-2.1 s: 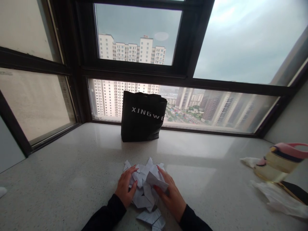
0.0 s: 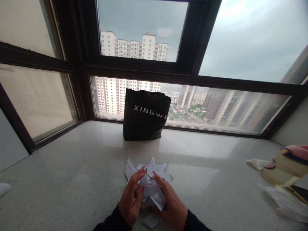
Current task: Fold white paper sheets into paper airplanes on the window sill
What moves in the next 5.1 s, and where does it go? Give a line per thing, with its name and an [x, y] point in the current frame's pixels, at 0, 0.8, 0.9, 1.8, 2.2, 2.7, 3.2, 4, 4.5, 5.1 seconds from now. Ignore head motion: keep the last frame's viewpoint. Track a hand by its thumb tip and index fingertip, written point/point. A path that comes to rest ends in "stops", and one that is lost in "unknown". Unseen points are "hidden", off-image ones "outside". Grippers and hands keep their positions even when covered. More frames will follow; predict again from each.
pile of folded white papers: [150, 184] [149, 188] [148, 189] [142, 181] [120, 177] [112, 174] [109, 176] stops
left hand: [141, 190]/[145, 176] [129, 178]/[134, 167] [135, 182]/[136, 169] [165, 218]/[165, 196] [138, 203]/[141, 184] [128, 196]/[129, 179] [131, 191]/[134, 178] [151, 208]/[154, 188] stops
right hand: [155, 209]/[154, 176] [163, 186]/[165, 168] [158, 194]/[161, 171] [167, 180]/[165, 168] [165, 181]/[163, 170] [164, 182]/[163, 171] [161, 187]/[159, 173] [159, 199]/[151, 182] stops

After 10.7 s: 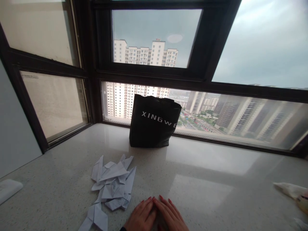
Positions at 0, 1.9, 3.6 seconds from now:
left hand: [157, 224]/[159, 209] [162, 223]/[167, 213] [134, 166]/[131, 164]
right hand: [160, 224]/[153, 202] [171, 213]/[163, 194] unknown

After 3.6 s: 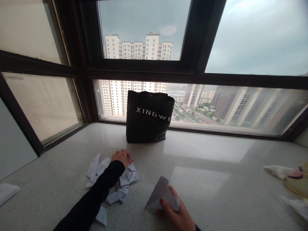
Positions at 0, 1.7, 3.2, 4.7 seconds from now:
left hand: [131, 161]/[128, 160] [131, 166]/[130, 162] [129, 161]/[129, 158] [151, 214]/[152, 186]

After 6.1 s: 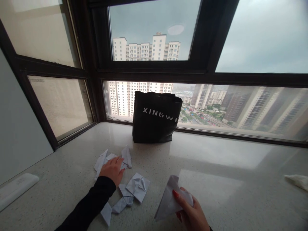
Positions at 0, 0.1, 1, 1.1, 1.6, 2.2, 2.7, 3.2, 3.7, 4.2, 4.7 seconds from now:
narrow folded white paper: [101, 161] [101, 161] [112, 149] [114, 145] [103, 159] stops
left hand: [122, 171]/[124, 161] [118, 171]/[118, 160] [109, 151]/[110, 144] [109, 154]/[114, 145] [120, 171]/[122, 160] [109, 168]/[111, 160] [115, 192]/[118, 182] outside/[167, 228] [150, 223]/[158, 209] [105, 166]/[102, 161] [106, 168]/[103, 166]
right hand: [175, 194]/[176, 203] [173, 196]/[175, 205] [172, 197]/[175, 206] [173, 197]/[176, 206] [172, 197]/[175, 206] [173, 195]/[176, 205] [173, 193]/[175, 205] [175, 194]/[174, 203] [178, 190]/[176, 195] [177, 190]/[178, 198] [177, 190]/[176, 195]

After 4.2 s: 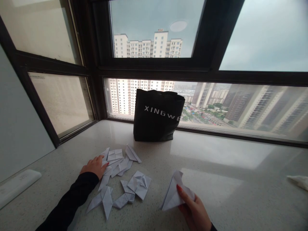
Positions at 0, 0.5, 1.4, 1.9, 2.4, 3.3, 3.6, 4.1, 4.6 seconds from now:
stack of white paper airplanes: [175, 192] [174, 192] [175, 200] [175, 205] [170, 204] [168, 200] [168, 199] [169, 200] [168, 197]
white paper airplane: [110, 163] [111, 167] [150, 180] [148, 181] [157, 191] hidden hidden hidden hidden
left hand: [106, 163]/[103, 158] [108, 165]/[104, 163] [140, 185]/[139, 188] [138, 186]/[138, 188] [149, 192]/[150, 181] [153, 211]/[157, 193] [154, 213]/[158, 193] [158, 225]/[160, 194] [157, 217]/[159, 191]

